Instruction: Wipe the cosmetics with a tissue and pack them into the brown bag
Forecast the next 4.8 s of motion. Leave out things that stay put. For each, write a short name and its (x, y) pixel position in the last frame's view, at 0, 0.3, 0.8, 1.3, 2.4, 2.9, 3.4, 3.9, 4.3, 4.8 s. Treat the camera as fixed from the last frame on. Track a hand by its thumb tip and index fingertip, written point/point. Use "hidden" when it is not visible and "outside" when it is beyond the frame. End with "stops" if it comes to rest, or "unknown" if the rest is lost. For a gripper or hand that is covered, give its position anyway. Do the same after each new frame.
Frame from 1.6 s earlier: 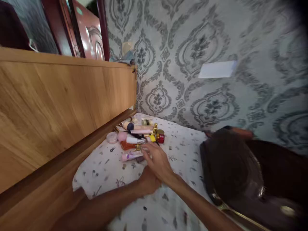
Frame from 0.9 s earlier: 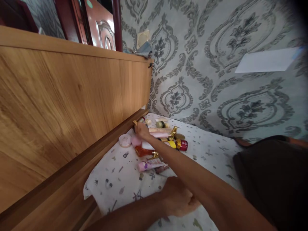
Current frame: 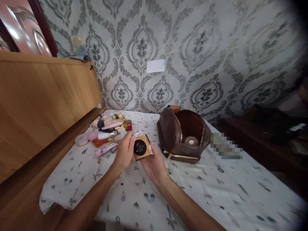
square gold compact with black circle: (141, 148) (144, 141) (159, 141) (164, 160) (165, 156) (163, 164) (158, 152) (158, 157) (160, 160) (161, 170)
white tissue: (135, 135) (157, 150) (152, 147) (162, 143) (161, 157) (157, 155) (166, 164) (151, 154) (166, 148) (164, 161)
left hand: (137, 137)/(141, 135) (152, 158)/(157, 143) (151, 156)/(149, 140) (161, 149)/(160, 139) (156, 164)/(164, 147) (156, 151)/(160, 148) (167, 180)/(181, 168) (148, 156)/(153, 147) (161, 158)/(170, 152) (158, 165)/(169, 158)
right hand: (148, 140)/(141, 139) (152, 139)/(143, 137) (164, 137)/(159, 135) (165, 145)/(158, 148) (170, 150)/(160, 143) (165, 162)/(157, 147) (162, 152)/(160, 156) (164, 151)/(156, 151) (166, 157)/(157, 151) (165, 162)/(156, 155)

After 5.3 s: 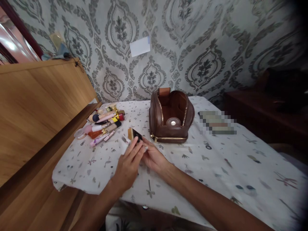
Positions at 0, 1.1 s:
white tissue: (126, 144) (118, 144)
left hand: (134, 156)/(146, 146) (116, 144)/(118, 134)
right hand: (138, 141)/(141, 137) (140, 137)/(141, 130)

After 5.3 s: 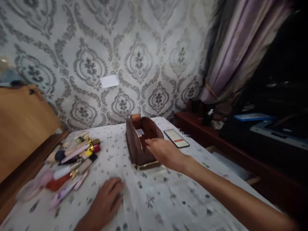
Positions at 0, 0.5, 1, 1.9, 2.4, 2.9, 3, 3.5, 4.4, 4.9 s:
white tissue: hidden hidden hidden outside (80, 201) (92, 194) (96, 196) (81, 184) (81, 179) (106, 197)
round pink compact: (27, 191) (27, 191) (26, 191) (18, 194) (95, 184) (103, 183) (101, 183) (94, 183) (100, 183) (100, 180)
left hand: (119, 197)/(125, 187) (96, 203)/(101, 201) (20, 205)/(22, 193) (19, 206)/(7, 191) (85, 204)/(88, 175) (88, 193)/(93, 175) (96, 193)/(102, 175) (77, 172)/(89, 173) (85, 173)/(90, 176) (101, 206)/(107, 178)

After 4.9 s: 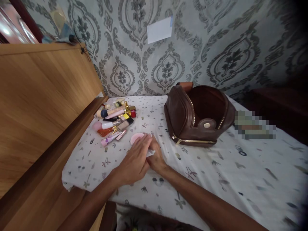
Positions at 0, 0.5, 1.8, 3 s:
white tissue: (150, 152) (135, 134) (127, 134) (122, 135)
round pink compact: (138, 139) (136, 145) (136, 136) (139, 143)
left hand: (145, 157)/(152, 137) (135, 132)/(142, 130) (126, 128)/(129, 130) (129, 135)/(126, 130)
right hand: (142, 145)/(140, 141) (131, 154)/(135, 139) (138, 140)/(138, 135) (145, 134)/(137, 134)

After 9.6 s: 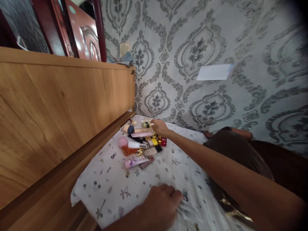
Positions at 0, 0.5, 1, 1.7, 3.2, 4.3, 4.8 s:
white tissue: hidden hidden hidden (181, 202) (167, 195) (169, 187) (172, 188)
round jar with dark green lid: (145, 124) (144, 122) (142, 119) (187, 159) (174, 181) (165, 159) (165, 159)
right hand: (153, 125)/(151, 124) (141, 124)/(143, 122) (145, 119)/(143, 115) (193, 156)/(182, 146) (172, 191)/(168, 172) (164, 138)/(165, 135) (159, 132)/(160, 134)

